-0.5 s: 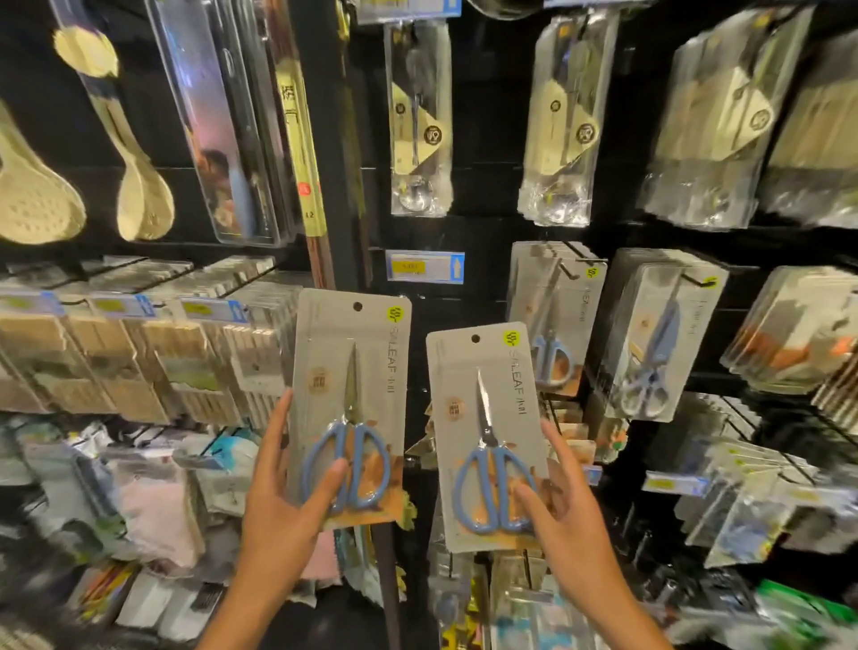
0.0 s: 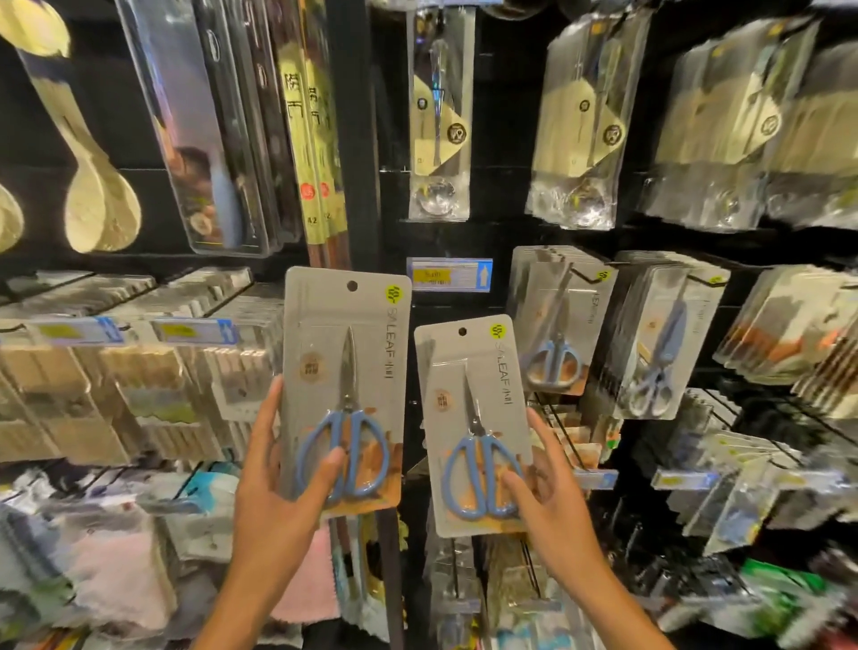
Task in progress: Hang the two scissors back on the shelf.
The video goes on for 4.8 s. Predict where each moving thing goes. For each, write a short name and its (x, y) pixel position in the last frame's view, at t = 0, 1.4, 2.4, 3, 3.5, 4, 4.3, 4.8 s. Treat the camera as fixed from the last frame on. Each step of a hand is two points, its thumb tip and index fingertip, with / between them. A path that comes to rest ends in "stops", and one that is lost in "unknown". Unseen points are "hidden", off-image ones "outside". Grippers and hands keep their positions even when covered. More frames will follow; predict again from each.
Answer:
packaged blue-handled scissors: (473, 425) (449, 375) (446, 362) (441, 321) (440, 312) (440, 248) stops
packaged blue-handled scissors: (346, 390) (346, 365) (342, 357) (350, 328) (350, 327) (358, 345) (388, 368) (460, 379)
left hand: (344, 447)/(283, 372) (344, 422)/(285, 351) (338, 415)/(280, 347) (343, 391)/(292, 321) (340, 390)/(291, 320) (352, 405)/(295, 334) (382, 429)/(322, 357) (384, 386)/(353, 328)
right hand: (502, 469)/(527, 409) (469, 405)/(496, 355) (467, 390)/(494, 343) (452, 351)/(479, 315) (448, 351)/(473, 307) (435, 408)/(454, 351) (425, 429)/(448, 357) (485, 442)/(517, 370)

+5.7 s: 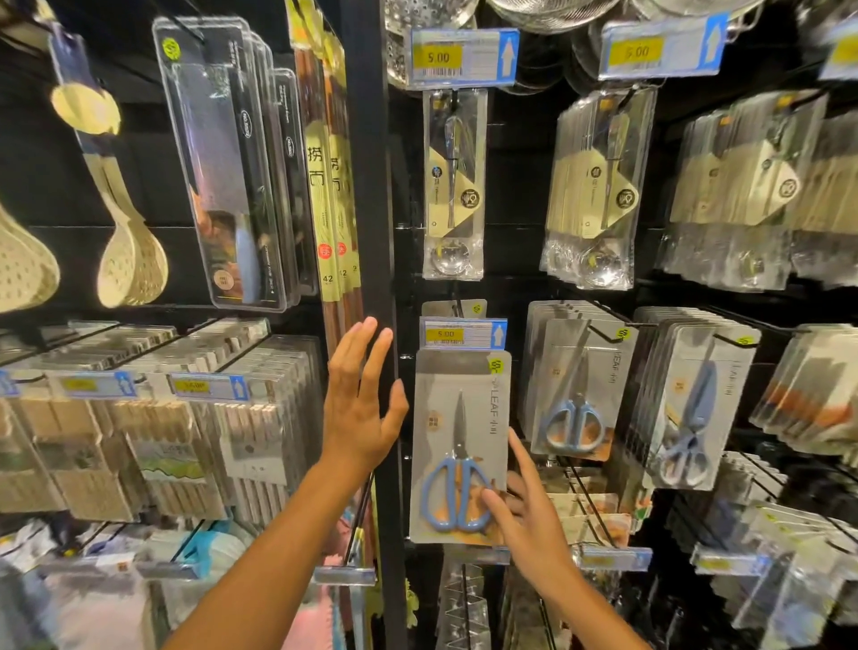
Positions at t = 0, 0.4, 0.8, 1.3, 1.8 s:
packaged blue-handled scissors: (460, 445) (453, 421) (461, 423) (459, 388) (456, 370)
right hand: (484, 492)/(508, 431) (479, 458)/(503, 399) (491, 461)/(510, 406) (480, 421)/(504, 373) (477, 399)/(492, 359)

